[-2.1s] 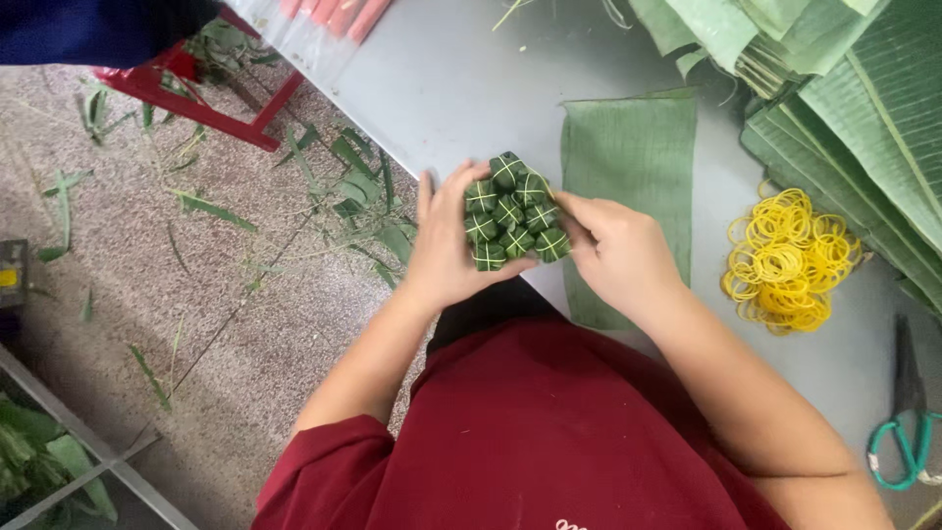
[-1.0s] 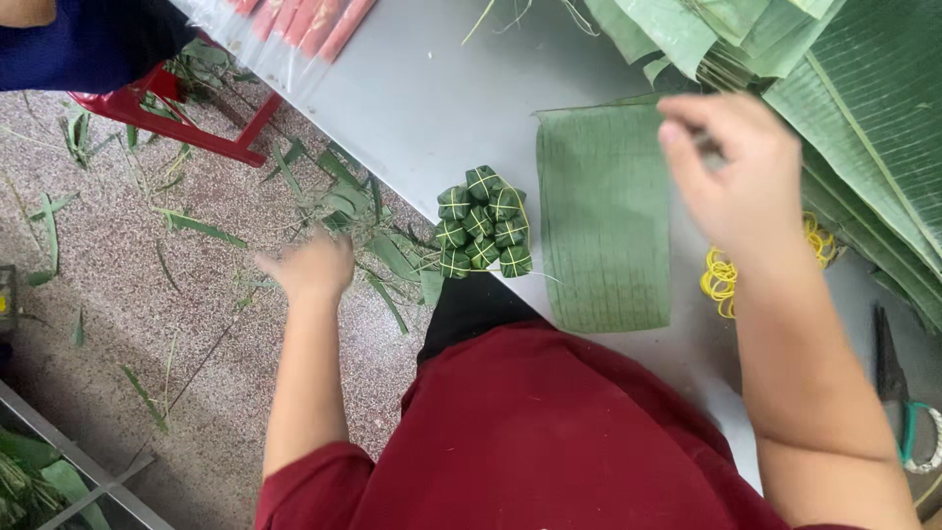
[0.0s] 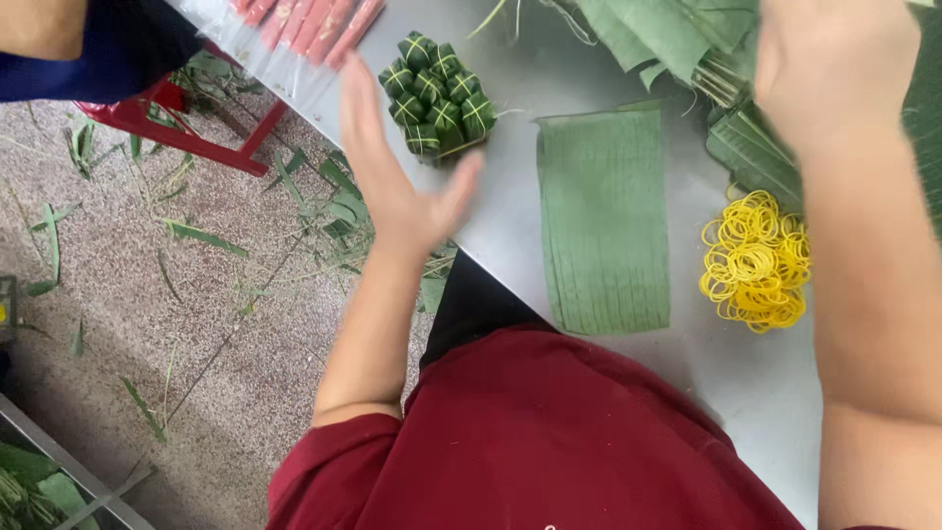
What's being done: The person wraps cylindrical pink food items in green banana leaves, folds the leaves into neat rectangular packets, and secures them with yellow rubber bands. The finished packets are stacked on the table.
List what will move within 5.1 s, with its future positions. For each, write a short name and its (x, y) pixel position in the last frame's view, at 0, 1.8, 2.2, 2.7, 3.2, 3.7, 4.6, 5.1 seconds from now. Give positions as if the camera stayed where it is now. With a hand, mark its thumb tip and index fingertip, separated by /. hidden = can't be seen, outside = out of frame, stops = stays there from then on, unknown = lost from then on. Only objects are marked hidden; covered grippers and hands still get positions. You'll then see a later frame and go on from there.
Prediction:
light green banana leaf piece: hidden hidden (633, 166) (448, 159) (567, 170) (602, 311) (623, 220) (615, 223)
left hand: (489, 160)/(383, 76) (357, 304)/(318, 292) (563, 228)/(566, 187) (411, 195)/(436, 191) (547, 252)/(562, 222) (619, 268)/(632, 262) (535, 292)/(551, 282) (363, 50)/(346, 15)

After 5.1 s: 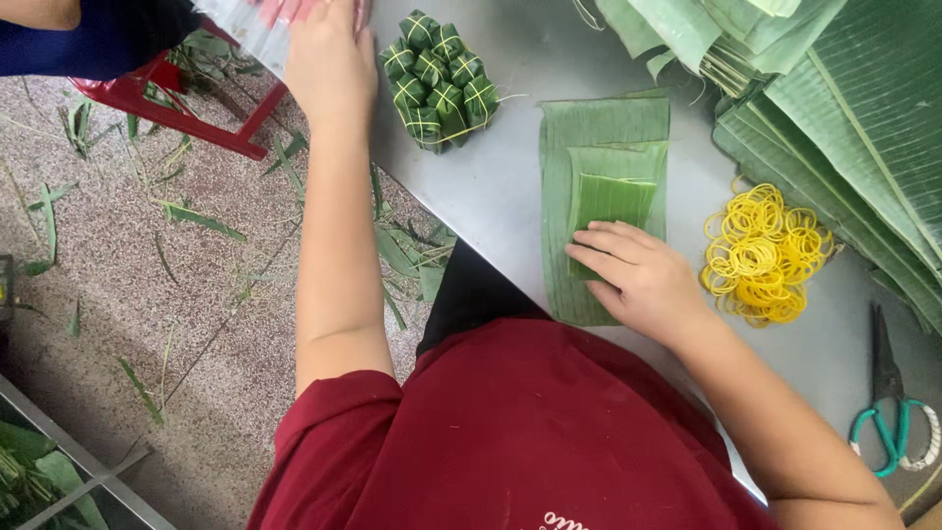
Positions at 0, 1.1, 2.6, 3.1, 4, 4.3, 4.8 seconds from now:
banana leaf wrapper packet: (603, 206) (603, 206) (603, 206) (629, 203) (632, 203) (633, 202) (642, 172)
light green banana leaf piece: (614, 209) (614, 209) (610, 233) (607, 235) hidden hidden hidden
left hand: (366, 25)/outside (592, 253)/(585, 240) (579, 319)/(593, 306) (582, 312)/(594, 300) (600, 269)/(607, 241) (609, 229)/(607, 209) (625, 200)/(632, 170)
right hand: (588, 278)/(573, 249) (629, 260)/(638, 242) (638, 263)/(624, 235) (632, 331)/(624, 245) (620, 274)/(626, 241) (628, 246)/(632, 220) (635, 213)/(647, 175)

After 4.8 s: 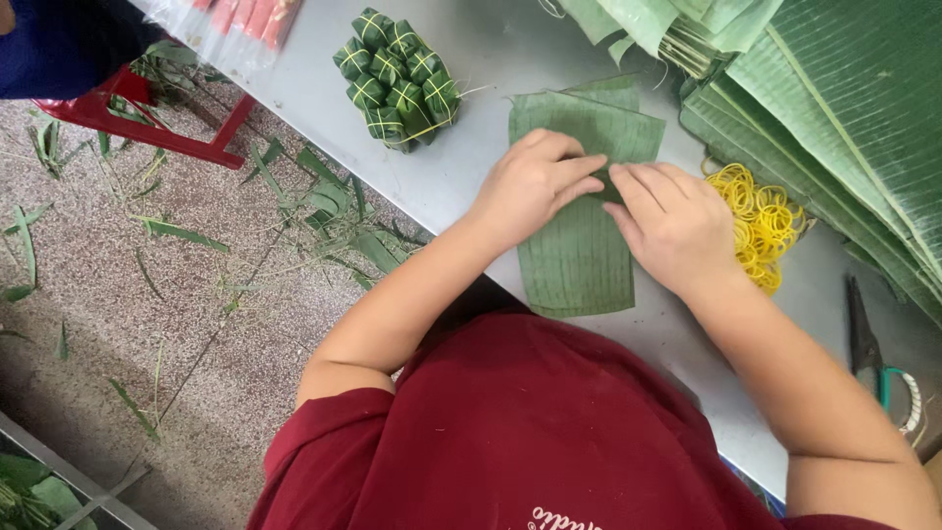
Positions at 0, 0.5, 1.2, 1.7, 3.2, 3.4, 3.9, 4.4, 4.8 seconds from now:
banana leaf wrapper packet: (596, 165) (586, 168) (549, 214) (549, 255) (583, 259) (593, 261) (598, 284) (577, 263) (540, 259)
left hand: (596, 192)/(600, 160) (574, 192)/(584, 143) (567, 231)/(567, 182) (566, 264)/(566, 199) (569, 315)/(570, 216) (564, 296)/(601, 227) (590, 327)/(592, 224) (576, 320)/(561, 199) (516, 316)/(564, 214)
right hand: (607, 204)/(615, 164) (600, 196)/(597, 158) (565, 260)/(559, 198) (550, 312)/(547, 216) (611, 238)/(600, 211) (620, 244)/(601, 225) (626, 240)/(599, 232) (689, 177)/(702, 182) (604, 235)/(591, 242)

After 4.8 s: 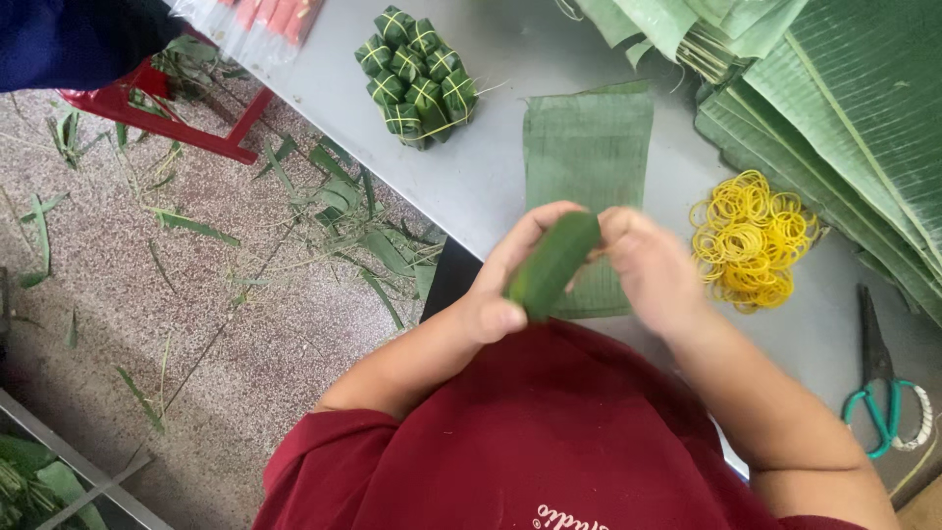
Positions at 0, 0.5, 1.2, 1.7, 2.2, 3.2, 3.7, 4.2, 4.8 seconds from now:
bundle of green leaf packets: (415, 77) (415, 77) (415, 77) (415, 77) (415, 77) (445, 102) (448, 103) hidden hidden
banana leaf wrapper packet: (553, 265) (550, 239) (555, 270) (567, 282) (548, 226) hidden hidden hidden hidden
yellow rubber band: (596, 253) (541, 251) (578, 262) (586, 307) (536, 213) hidden hidden hidden hidden
left hand: (529, 321)/(578, 220) (545, 305)/(545, 180) (583, 293)/(530, 215) (568, 349)/(573, 216) (526, 276)/(509, 156) (467, 166)/(447, 153) (475, 157)/(427, 59) (507, 187)/(478, 122) (601, 262)/(613, 232)
right hand: (618, 242)/(604, 248) (567, 306)/(574, 308) (589, 255)/(579, 204) (594, 273)/(567, 234) (555, 226)/(553, 163) (455, 147)/(480, 44) (432, 160)/(442, 60) unknown

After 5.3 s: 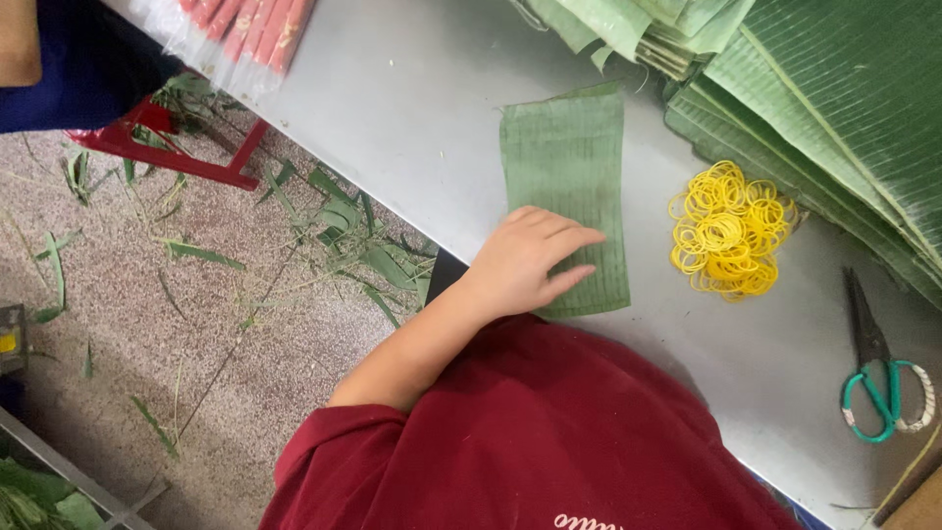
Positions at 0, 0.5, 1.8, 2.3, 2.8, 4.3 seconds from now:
pale green banana leaf piece: hidden hidden (517, 158) (429, 158) (531, 202) (127, 281)
left hand: (591, 274)/(602, 237) (565, 282)/(588, 252) (498, 179)/(518, 162) (377, 139)/(414, 114) (531, 199)/(541, 179) (139, 275)/(110, 242)

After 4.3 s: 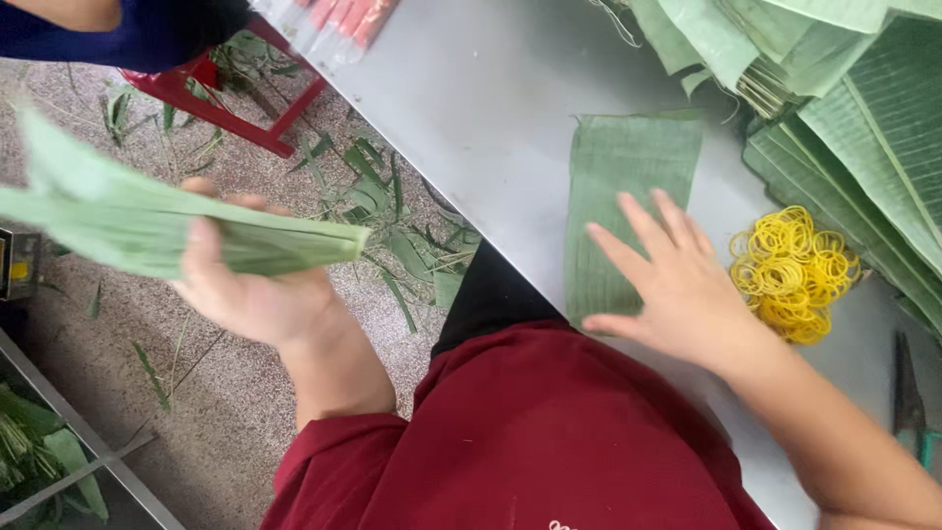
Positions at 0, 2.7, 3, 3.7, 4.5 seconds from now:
pale green banana leaf piece: (184, 228) (601, 186) stops
pile of plastic-wrapped pink food sticks: (341, 18) (457, 87) (450, 91) stops
left hand: (199, 224)/(171, 186) (451, 23)/(433, 2) outside (549, 197)/(552, 188) (566, 260)/(572, 213)
right hand: (583, 324)/(587, 234) (575, 257)/(563, 226) (570, 261)/(564, 227) (627, 225)/(619, 237) (618, 256)/(611, 217)

